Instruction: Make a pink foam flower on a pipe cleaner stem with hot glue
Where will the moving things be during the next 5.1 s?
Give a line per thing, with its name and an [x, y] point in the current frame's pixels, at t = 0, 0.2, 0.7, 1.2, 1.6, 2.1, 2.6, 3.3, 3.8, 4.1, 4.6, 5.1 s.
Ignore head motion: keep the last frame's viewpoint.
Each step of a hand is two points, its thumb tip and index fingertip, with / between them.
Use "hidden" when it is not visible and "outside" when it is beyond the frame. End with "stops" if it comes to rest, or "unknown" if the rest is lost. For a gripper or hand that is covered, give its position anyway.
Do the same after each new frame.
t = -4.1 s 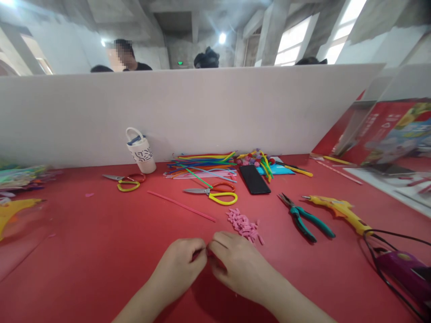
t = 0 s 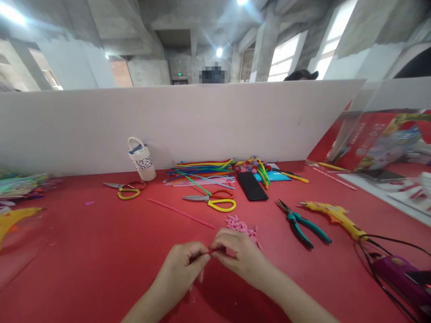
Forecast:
pink pipe cleaner with coiled tip: [210, 252] [209, 261] [211, 246] [211, 243] [194, 232] [190, 222] [187, 221] [191, 224] [185, 214] [187, 239] [177, 234] [180, 238]
pile of pink foam pieces: [242, 227] [242, 227] [242, 227] [242, 227] [242, 227] [242, 227] [242, 227] [239, 232] [195, 263] [195, 264] [200, 264] [200, 264]
yellow hot glue gun: [333, 213] [333, 213] [333, 213] [333, 213] [333, 213] [333, 213] [333, 213] [333, 213] [333, 213] [333, 213] [333, 213] [324, 209]
left hand: [207, 256]/[207, 268] [205, 264]/[203, 275] [211, 248]/[210, 258] [211, 245]/[211, 253] [199, 232]/[198, 235] [197, 224]/[195, 228] [192, 222]/[190, 226] [195, 226]/[196, 227] [189, 214]/[190, 218] [188, 240]/[191, 243] [178, 234]/[180, 245] [183, 240]/[182, 246]
right hand: [215, 254]/[212, 258] [214, 261]/[212, 266] [215, 244]/[212, 247] [215, 239]/[213, 244] [206, 244]/[206, 259] [200, 261]/[195, 268] [202, 284]/[202, 286] [231, 215]/[228, 217] [196, 232]/[188, 235] [204, 258]/[196, 261] [228, 236]/[224, 242] [324, 203]/[328, 199]

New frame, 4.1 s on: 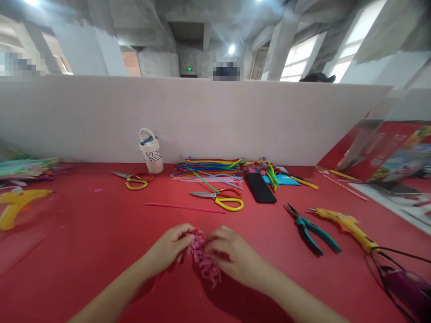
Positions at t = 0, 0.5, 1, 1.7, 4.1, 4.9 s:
pink pipe cleaner with coiled tip: [196, 233] [185, 228] [188, 232] [213, 223] [296, 297] [165, 206]
pile of pink foam pieces: [205, 259] [223, 264] stops
yellow hot glue gun: [343, 221] [343, 221] [335, 217] [233, 181] hidden [189, 174]
left hand: [197, 235]/[199, 238] [186, 228]/[187, 239] [191, 234]/[190, 240] [226, 238]/[217, 222] outside [193, 204]/[192, 205]
right hand: [212, 254]/[205, 257] [237, 234]/[232, 240] [337, 211]/[341, 207] [246, 204]/[256, 194] unknown

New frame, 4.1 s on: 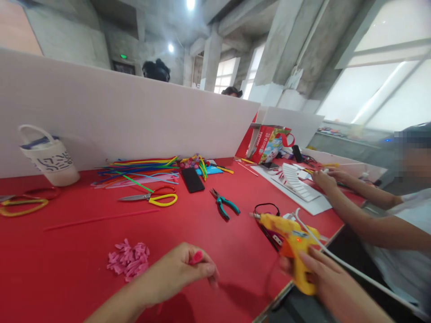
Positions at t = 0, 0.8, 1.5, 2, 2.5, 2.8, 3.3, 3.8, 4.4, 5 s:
pink pipe cleaner with coiled tip: [197, 257] [46, 223] [88, 264] [133, 257] [131, 262] [135, 261] [124, 261] [131, 265] [139, 262] [146, 259]
yellow hot glue gun: hidden [82, 179] [128, 207] [142, 215] [130, 219] [130, 221] [123, 228] [122, 232] [153, 207] [148, 226]
left hand: [216, 264]/[220, 277] [95, 212]/[97, 213] [127, 251]/[129, 247] [158, 250]/[158, 249] [152, 251]/[153, 253] [156, 254]/[161, 244] [146, 254]/[150, 244] [148, 253]/[151, 248] unknown

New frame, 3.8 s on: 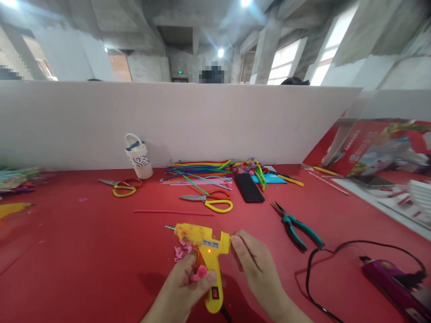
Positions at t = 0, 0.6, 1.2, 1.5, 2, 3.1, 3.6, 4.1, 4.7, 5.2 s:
pink pipe cleaner with coiled tip: [201, 272] [207, 270] [212, 268] [207, 269] [188, 253] [204, 278] [203, 278] [184, 252] stops
yellow hot glue gun: [207, 244] [241, 223] [230, 245] [231, 248] [239, 250] [224, 261] [224, 264] [234, 256] hidden hidden
right hand: [234, 236]/[236, 257] [226, 231]/[218, 234] [214, 260]/[218, 269] [215, 262]/[217, 267] [227, 264]/[226, 275] [208, 275]/[210, 273] [208, 274]/[207, 276] [225, 270]/[224, 281] unknown

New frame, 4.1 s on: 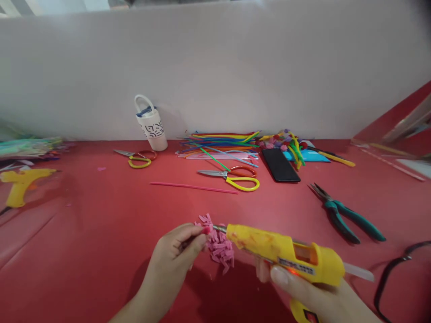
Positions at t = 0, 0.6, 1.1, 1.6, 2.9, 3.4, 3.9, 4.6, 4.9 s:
pink pipe cleaner with coiled tip: [205, 231] [206, 233] [206, 234] [205, 232] [209, 233] [197, 234] [196, 238] [199, 247] [216, 248]
yellow hot glue gun: [290, 256] hidden hidden hidden [263, 209] stops
small pink foam petal: hidden hidden hidden hidden hidden [220, 252] [221, 251] [224, 257] [233, 243]
left hand: [205, 237]/[208, 248] [205, 236]/[208, 248] [205, 237]/[206, 251] [205, 237]/[204, 252] [210, 237]/[213, 246] [218, 252]/[219, 256] [217, 248]/[216, 257] [222, 255]/[220, 266] [212, 242]/[214, 252]

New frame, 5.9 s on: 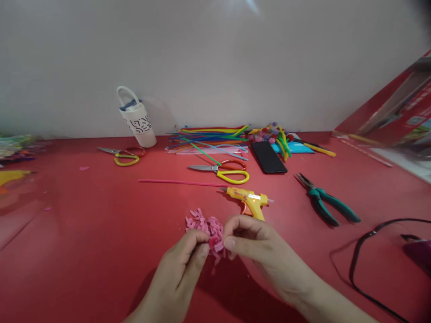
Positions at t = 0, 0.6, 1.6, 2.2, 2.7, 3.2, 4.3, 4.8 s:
pink pipe cleaner with coiled tip: [212, 242] [215, 243] [212, 252] [211, 252] [211, 251] [213, 253] [210, 255] [214, 252]
left hand: [208, 244]/[213, 253] [210, 246]/[216, 259] [210, 256]/[215, 258] [206, 257]/[213, 259] [205, 254]/[213, 258] [206, 257]/[216, 261] [209, 253]/[211, 264] [211, 254]/[214, 266]
right hand: [222, 242]/[228, 245] [221, 239]/[227, 243] [228, 248]/[223, 254] [225, 245]/[224, 257] [226, 247]/[225, 259] [226, 248]/[225, 257] [222, 246]/[221, 259] [223, 247]/[226, 255]

